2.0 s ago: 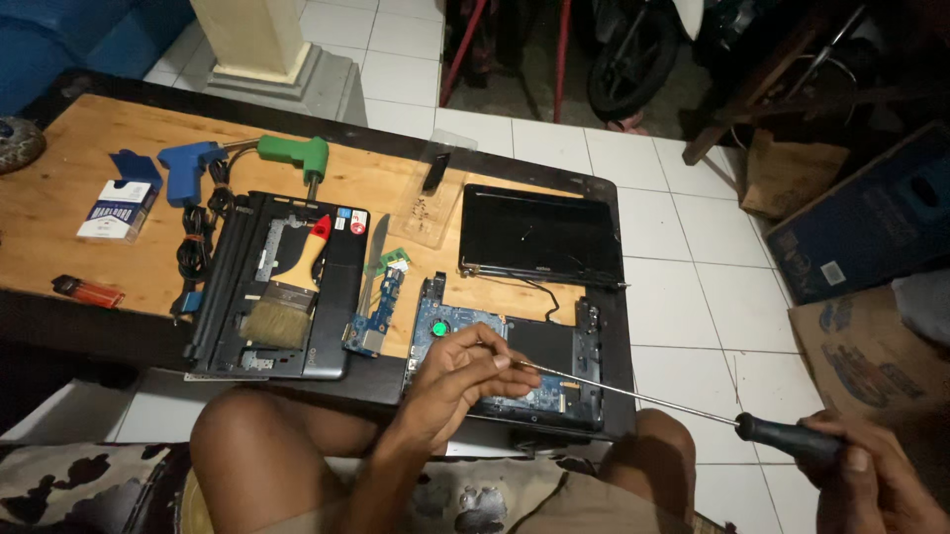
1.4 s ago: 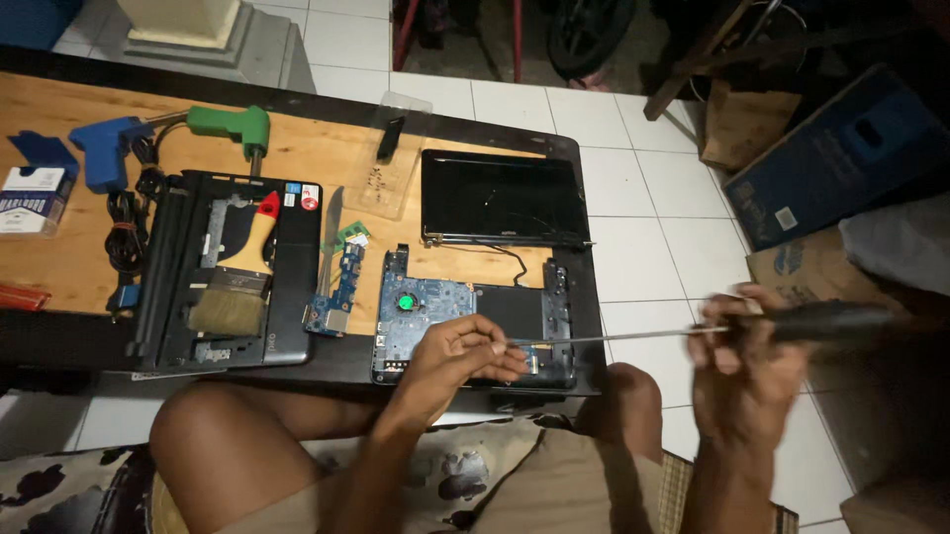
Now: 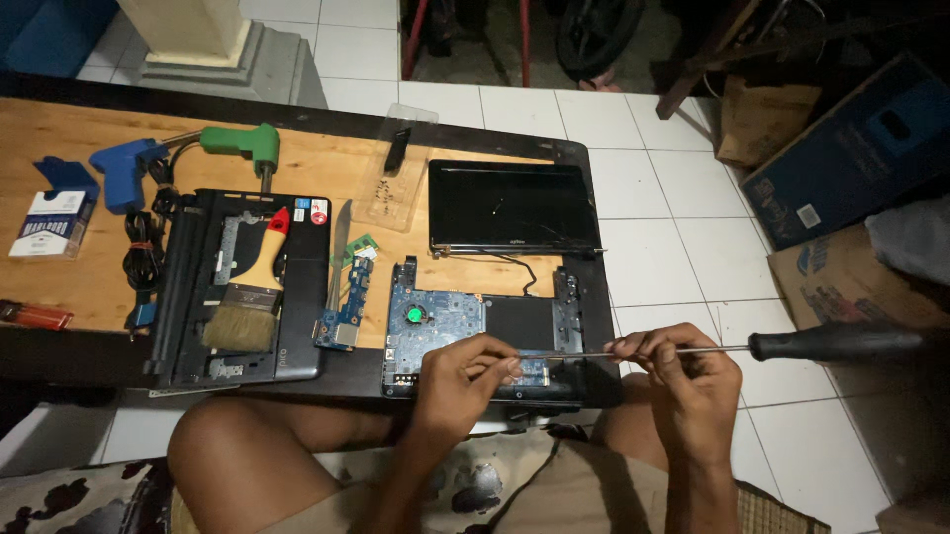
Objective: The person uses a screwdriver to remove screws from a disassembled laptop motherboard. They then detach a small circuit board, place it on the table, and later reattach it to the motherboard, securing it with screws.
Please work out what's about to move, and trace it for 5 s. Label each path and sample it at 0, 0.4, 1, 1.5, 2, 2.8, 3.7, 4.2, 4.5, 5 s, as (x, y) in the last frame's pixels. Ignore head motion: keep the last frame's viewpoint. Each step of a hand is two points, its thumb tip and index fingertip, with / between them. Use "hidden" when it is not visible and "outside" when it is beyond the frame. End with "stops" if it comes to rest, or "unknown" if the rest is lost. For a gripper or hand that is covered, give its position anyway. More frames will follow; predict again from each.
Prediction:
long black-handled screwdriver: (723, 349) (722, 350) (707, 349) (690, 340) (686, 335) (689, 336) (614, 364) (612, 360) (607, 358) (598, 353)
left hand: (516, 362)/(519, 362) (517, 365)/(519, 362) (516, 366)/(517, 364) (508, 363)/(512, 356) (500, 371)/(496, 346) (545, 385)/(521, 341) (380, 385)/(379, 378) (378, 378)/(380, 375) (391, 370)/(383, 379) (391, 370)/(406, 342)
right hand: (660, 343)/(642, 352) (655, 345)/(639, 351) (645, 345)/(634, 355) (625, 335)/(616, 339) (635, 325)/(626, 331) (645, 328)/(645, 349) (599, 368)/(597, 378) (593, 366)/(588, 376) (590, 365)/(588, 381) (576, 361)/(573, 369)

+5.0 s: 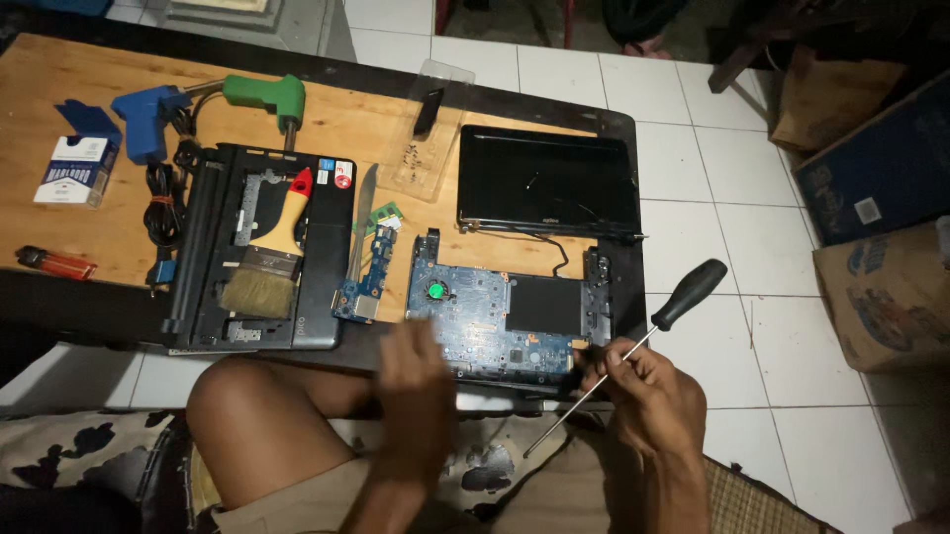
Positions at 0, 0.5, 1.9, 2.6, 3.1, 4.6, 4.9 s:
long black-handled screwdriver: (634, 349) (647, 350) (756, 304) (719, 287) (677, 284) (661, 292) (675, 293)
left hand: (414, 348)/(431, 321) (534, 369)/(527, 324) (526, 399)/(522, 328) (528, 401)/(523, 332) (525, 400)/(520, 334) (505, 352)/(510, 343) (495, 345)/(508, 353)
right hand: (608, 355)/(604, 363) (627, 352)/(624, 365) (686, 302)/(670, 308) (650, 291)/(639, 299) (618, 292)/(612, 308) (603, 298)/(591, 309) (616, 298)/(607, 305)

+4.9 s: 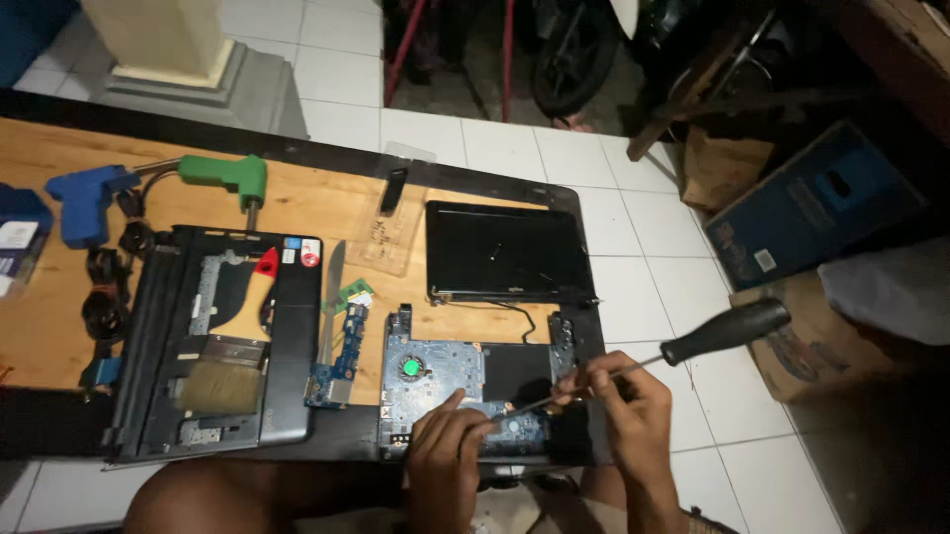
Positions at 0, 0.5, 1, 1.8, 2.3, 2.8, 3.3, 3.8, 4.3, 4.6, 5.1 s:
long black-handled screwdriver: (644, 363) (630, 345) (646, 349) (690, 371) (707, 386) (701, 381) (659, 373) (645, 373) (666, 377) stops
left hand: (478, 423)/(490, 430) (473, 408)/(480, 410) (488, 418)/(489, 422) (518, 423)/(505, 427) (529, 431)/(514, 440) (537, 441)/(508, 401) (517, 445)/(507, 406) (508, 422)/(513, 388) (512, 412)/(513, 399) (515, 405)/(501, 413) (509, 407)/(505, 414)
right hand: (593, 371)/(585, 378) (593, 350)/(578, 364) (612, 353)/(596, 370) (631, 371)/(618, 383) (645, 392)/(627, 401) (622, 376)/(617, 387) (596, 377)/(593, 388) (587, 378)/(587, 384) (600, 374)/(594, 381) (610, 374)/(603, 381) (618, 368)/(607, 377)

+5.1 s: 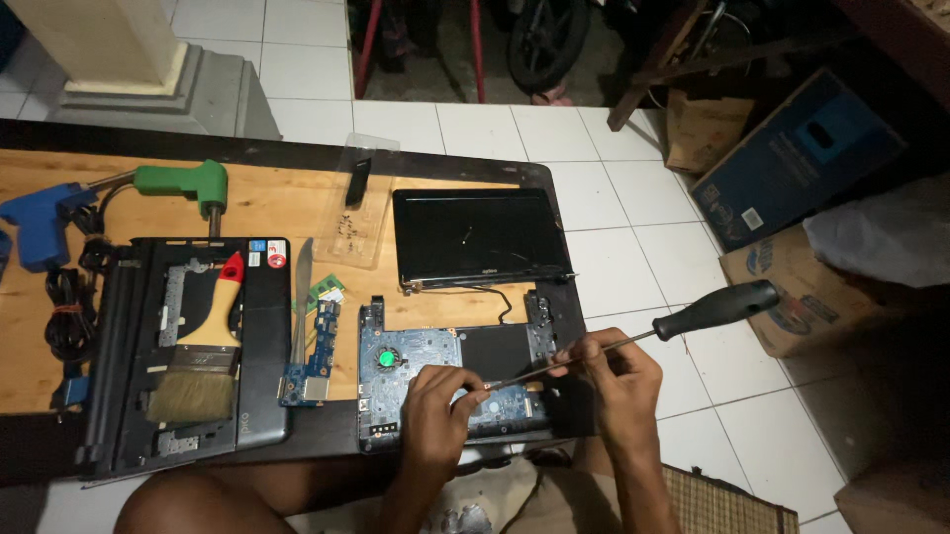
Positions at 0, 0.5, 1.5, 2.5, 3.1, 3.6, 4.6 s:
long black-handled screwdriver: (635, 338) (632, 335) (625, 342) (635, 343) (654, 341) (670, 327) (674, 340)
left hand: (485, 389)/(481, 396) (483, 394)/(479, 401) (487, 400)/(485, 383) (483, 392)/(485, 386) (490, 392)/(498, 391) (503, 410)/(516, 418) (486, 408)/(491, 389)
right hand: (584, 340)/(575, 350) (579, 340)/(571, 350) (570, 350)/(568, 359) (579, 345)/(571, 356) (620, 338)/(612, 363) (570, 368)/(571, 364) (561, 365)/(560, 372)

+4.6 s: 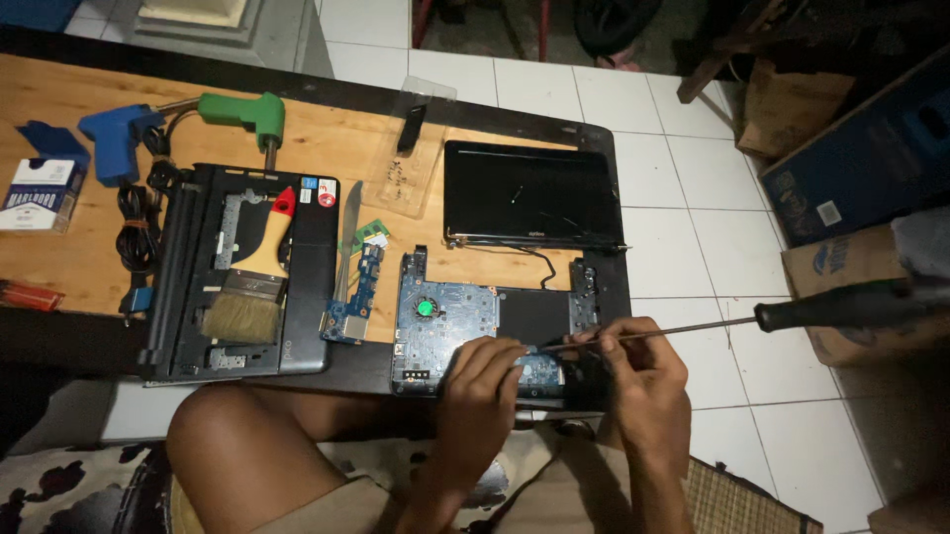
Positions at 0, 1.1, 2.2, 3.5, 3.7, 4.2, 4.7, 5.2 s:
long black-handled screwdriver: (733, 322) (723, 320) (720, 322) (677, 314) (672, 316) (623, 283) (601, 280) (688, 267)
left hand: (519, 367)/(526, 349) (532, 359)/(527, 361) (522, 356)/(527, 360) (490, 365)/(510, 344) (501, 354)/(511, 344) (524, 345)/(533, 334) (538, 335)/(540, 333) (522, 343)/(527, 340)
right hand: (603, 334)/(601, 340) (591, 337)/(592, 339) (590, 338)/(592, 341) (569, 332)/(571, 337) (566, 333)/(566, 335) (537, 330)/(548, 332) (563, 317)/(562, 301) (635, 289)/(634, 278)

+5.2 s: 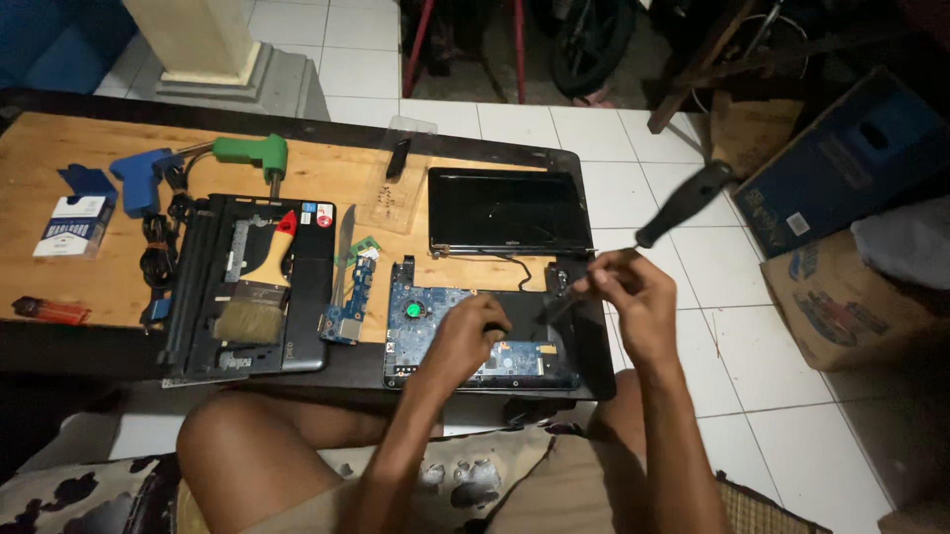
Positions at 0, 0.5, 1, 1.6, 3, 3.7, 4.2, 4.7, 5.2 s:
long black-handled screwdriver: (632, 249) (649, 268) (648, 274) (644, 270) (618, 273) (614, 272) (605, 263) stops
right hand: (591, 272)/(589, 263) (608, 284)/(607, 280) (611, 287)/(608, 287) (604, 282)/(604, 281) (570, 287)/(572, 283) (566, 289)/(570, 285) (561, 283)/(557, 280) (553, 284)/(550, 277) (556, 288)/(551, 286)

